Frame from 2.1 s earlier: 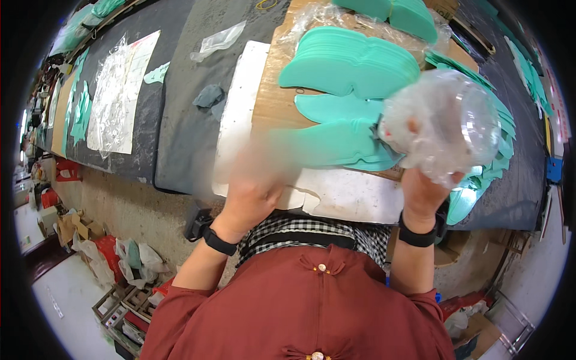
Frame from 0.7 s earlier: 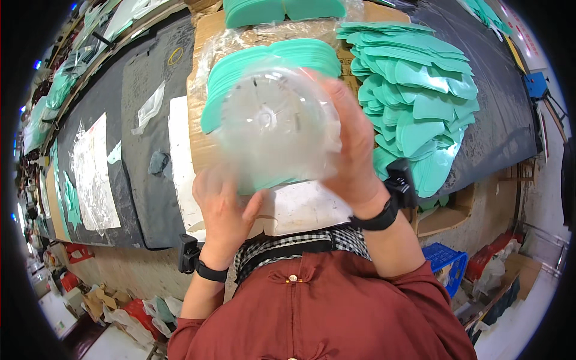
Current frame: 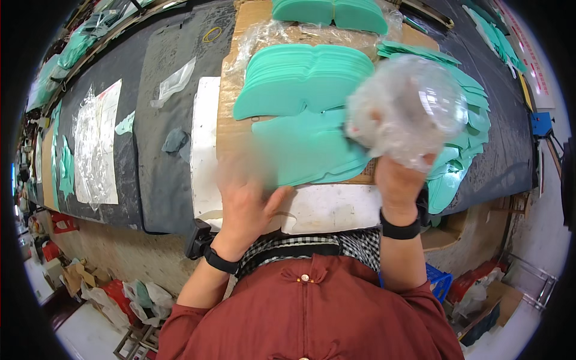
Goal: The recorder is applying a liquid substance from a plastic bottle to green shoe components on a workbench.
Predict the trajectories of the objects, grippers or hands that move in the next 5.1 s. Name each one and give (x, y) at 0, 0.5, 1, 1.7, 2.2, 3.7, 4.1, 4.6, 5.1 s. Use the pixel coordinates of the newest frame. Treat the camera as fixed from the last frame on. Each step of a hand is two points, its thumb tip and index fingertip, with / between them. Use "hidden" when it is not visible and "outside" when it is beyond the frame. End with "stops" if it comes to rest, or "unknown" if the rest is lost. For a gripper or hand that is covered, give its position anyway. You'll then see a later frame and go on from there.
clear plastic bottle wrapped in plastic film: (407, 110) (425, 122) (221, 212) hidden hidden (442, 113) (347, 76) (311, 131) (315, 134)
green wing-shaped shoe piece: (308, 148) (308, 148) (308, 148) (312, 168) (292, 157) (299, 145) (283, 163) stops
green wing-shaped shoe piece: (302, 96) (302, 96) (302, 96) (302, 96) (302, 96) (302, 96) (302, 96) (264, 101) (271, 102)
left hand: (282, 189)/(272, 155) (249, 196)/(235, 168) (229, 201)/(222, 179) (261, 212)/(260, 186) (423, 218)/(420, 188) (228, 136)/(225, 124) (234, 119)/(231, 113) (249, 128)/(245, 122) (247, 127)/(250, 124)
right hand: (375, 141)/(398, 116) (405, 142)/(431, 121) (223, 233)/(228, 168) (331, 172)/(330, 146) (287, 197)/(282, 172) (422, 141)/(454, 108) (340, 101)/(378, 56) (317, 138)/(336, 100) (302, 151)/(322, 101)

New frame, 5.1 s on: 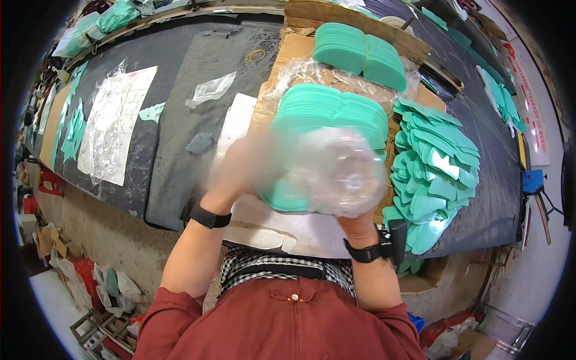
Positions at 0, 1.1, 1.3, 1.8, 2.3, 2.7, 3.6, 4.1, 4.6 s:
clear plastic bottle wrapped in plastic film: (337, 171) (435, 167) (445, 190) (386, 189) (285, 199) (357, 206) (420, 215) (446, 215) (434, 202)
green wing-shaped shoe piece: (301, 133) (328, 153) (322, 178) (308, 192) (293, 195) (280, 197) (315, 195) (328, 185) (320, 190)
left hand: (273, 149)/(274, 147) (268, 152)/(269, 146) (260, 182)/(262, 176) (260, 199)/(259, 195) (230, 182)/(252, 179) (229, 174)/(256, 186) (252, 197)/(255, 196) (247, 187)/(249, 182) (245, 192)/(255, 188)
right hand: (322, 183)/(350, 146) (416, 177)/(441, 168) (423, 199)/(445, 186) (361, 205)/(388, 178) (266, 225)/(296, 169) (332, 223)/(355, 187) (396, 219)/(413, 201) (451, 226)/(462, 211) (424, 217)/(447, 200)

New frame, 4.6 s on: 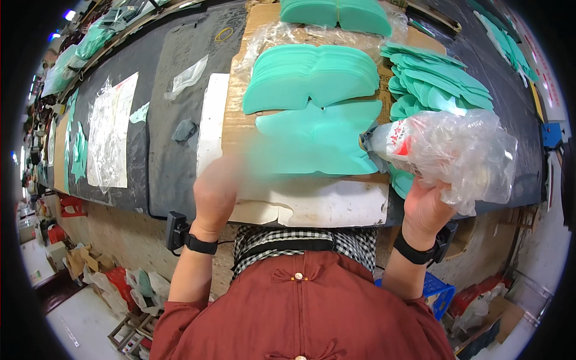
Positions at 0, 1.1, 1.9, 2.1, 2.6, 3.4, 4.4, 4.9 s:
clear plastic bottle wrapped in plastic film: (443, 151) (435, 147) (418, 130) (428, 155) (215, 140) (431, 142) (334, 121) (412, 155)
green wing-shaped shoe piece: (306, 153) (318, 150) (298, 158) stops
left hand: (231, 168)/(240, 163) (306, 176)/(311, 136) (256, 182)/(256, 169) (252, 187)/(254, 171) (240, 202)/(237, 187) (250, 195)/(252, 180) (214, 199)/(210, 186) (244, 111)/(227, 95)
right hand: (431, 169)/(458, 148) (414, 168)/(445, 144) (399, 159)/(418, 135) (407, 166)/(443, 150) (217, 176)/(233, 109) (429, 161)/(437, 139) (285, 172)/(291, 146) (385, 177)/(412, 146)

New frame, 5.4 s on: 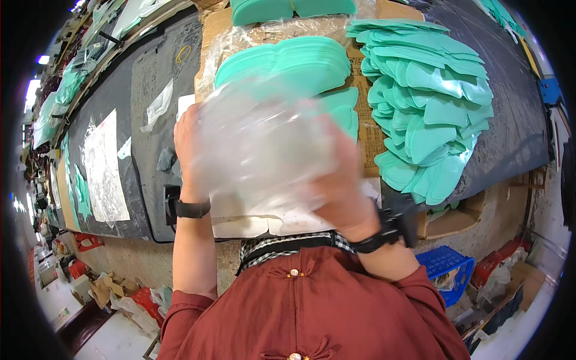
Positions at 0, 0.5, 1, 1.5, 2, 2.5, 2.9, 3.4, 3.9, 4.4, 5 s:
clear plastic bottle wrapped in plastic film: (261, 144) (422, 123) (403, 131) (339, 100) (398, 96) (250, 191) (195, 210) (204, 150) (179, 163) (287, 128) (391, 139)
green wing-shaped shoe piece: (288, 83) (240, 107) (261, 167) (263, 173) (270, 171) (223, 193) (259, 178) (313, 156) (315, 152) (254, 166) (287, 161)
left hand: (230, 117)/(214, 108) (193, 126)/(193, 124) (230, 172)/(227, 170) (229, 189)/(225, 175) (231, 188)/(225, 182) (219, 187)/(220, 176) (179, 183)/(204, 171) (200, 181)/(214, 171) (213, 188)/(216, 173) (225, 193)/(219, 171) (228, 193)/(234, 176)
right hand: (272, 177)/(293, 115) (402, 144)/(426, 122) (389, 159)/(421, 134) (322, 147)/(358, 94) (376, 122)/(398, 91) (247, 211)/(261, 155) (200, 225)/(199, 165) (211, 185)/(212, 125) (194, 181)/(191, 123) (284, 163)/(306, 106) (379, 181)/(388, 125)

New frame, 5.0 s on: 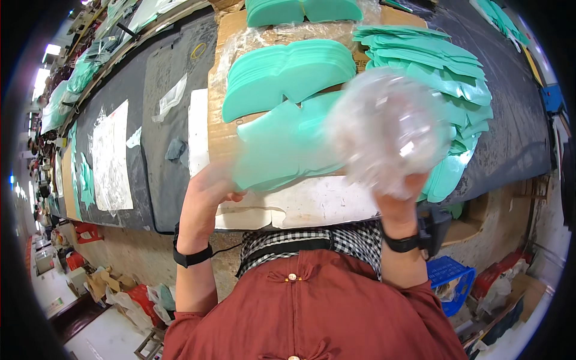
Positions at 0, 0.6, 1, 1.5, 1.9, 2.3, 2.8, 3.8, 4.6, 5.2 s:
clear plastic bottle wrapped in plastic film: (387, 130) (416, 129) (344, 145) (280, 136) (376, 139) (333, 113) (409, 134) (181, 188) (189, 202) (439, 150)
green wing-shaped shoe piece: (290, 155) (299, 156) (278, 165) (298, 157) stops
green wing-shaped shoe piece: (286, 87) (286, 87) (286, 87) (286, 87) (286, 87) (286, 87) (286, 87) (286, 87) (285, 89) (282, 145)
left hand: (232, 183)/(239, 168) (235, 184)/(243, 178) (236, 189)/(243, 180) (204, 207)/(207, 198) (197, 211)/(197, 203) (247, 197)/(242, 180) (251, 189)/(243, 167) (182, 153)/(193, 125) (226, 110)/(218, 105) (224, 171)/(221, 169)
right hand: (375, 167)/(384, 120) (400, 149)/(427, 125) (352, 166)/(343, 119) (252, 182)/(268, 114) (379, 148)/(353, 143) (331, 138)/(348, 107) (380, 146)/(411, 123) (202, 193)/(189, 149) (206, 214)/(191, 167) (402, 163)/(420, 146)

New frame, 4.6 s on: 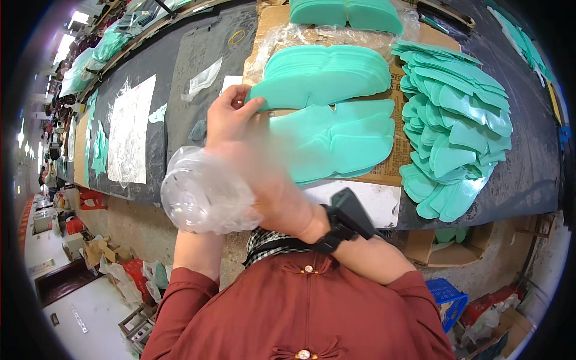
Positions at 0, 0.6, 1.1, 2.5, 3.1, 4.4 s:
clear plastic bottle wrapped in plastic film: (214, 187) (459, 173) (257, 169) (273, 160) (257, 151) (238, 122)
green wing-shaped shoe piece: (320, 89) (310, 144) (374, 144) hidden (360, 153) (360, 153)
left hand: (258, 101)/(250, 94) (248, 161)/(245, 158) (262, 174)/(259, 159) (219, 168)/(245, 159) (211, 166)/(248, 162) (262, 187)/(262, 179)
right hand: (228, 201)/(223, 152) (423, 181)/(443, 167) (288, 173)/(302, 124) (257, 188)/(273, 132) (248, 179)/(264, 124) (260, 136)/(265, 90)

